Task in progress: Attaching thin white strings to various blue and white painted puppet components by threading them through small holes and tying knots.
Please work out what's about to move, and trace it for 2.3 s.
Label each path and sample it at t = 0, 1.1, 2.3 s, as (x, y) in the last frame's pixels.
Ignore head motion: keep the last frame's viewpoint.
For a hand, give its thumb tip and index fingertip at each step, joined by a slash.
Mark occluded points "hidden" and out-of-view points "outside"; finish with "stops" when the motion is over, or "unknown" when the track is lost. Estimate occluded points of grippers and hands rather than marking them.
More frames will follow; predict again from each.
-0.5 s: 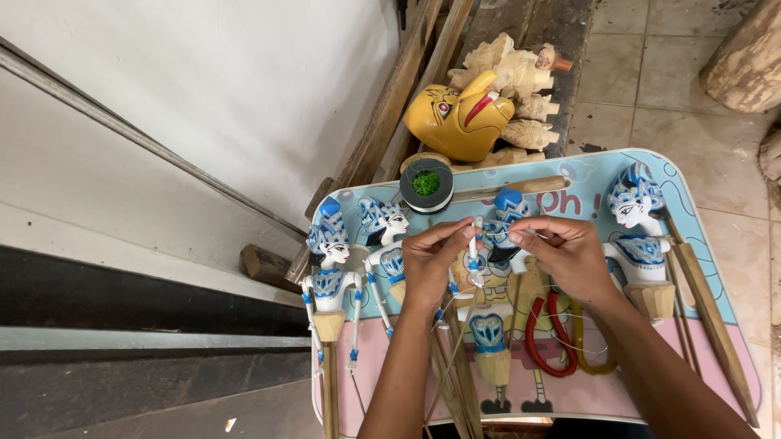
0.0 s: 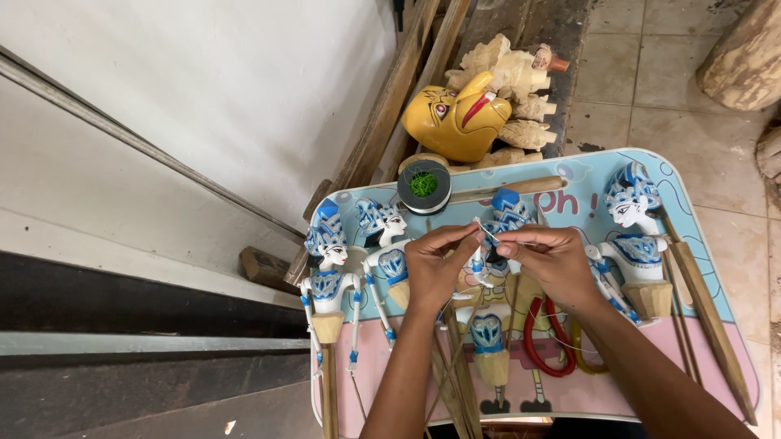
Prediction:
blue and white puppet arm with rod: (477, 261) (494, 265) (486, 276)
thin white string: (492, 237) (492, 234) (543, 220)
right hand: (497, 243)/(495, 230) (500, 240)/(498, 235) (565, 200)/(555, 222)

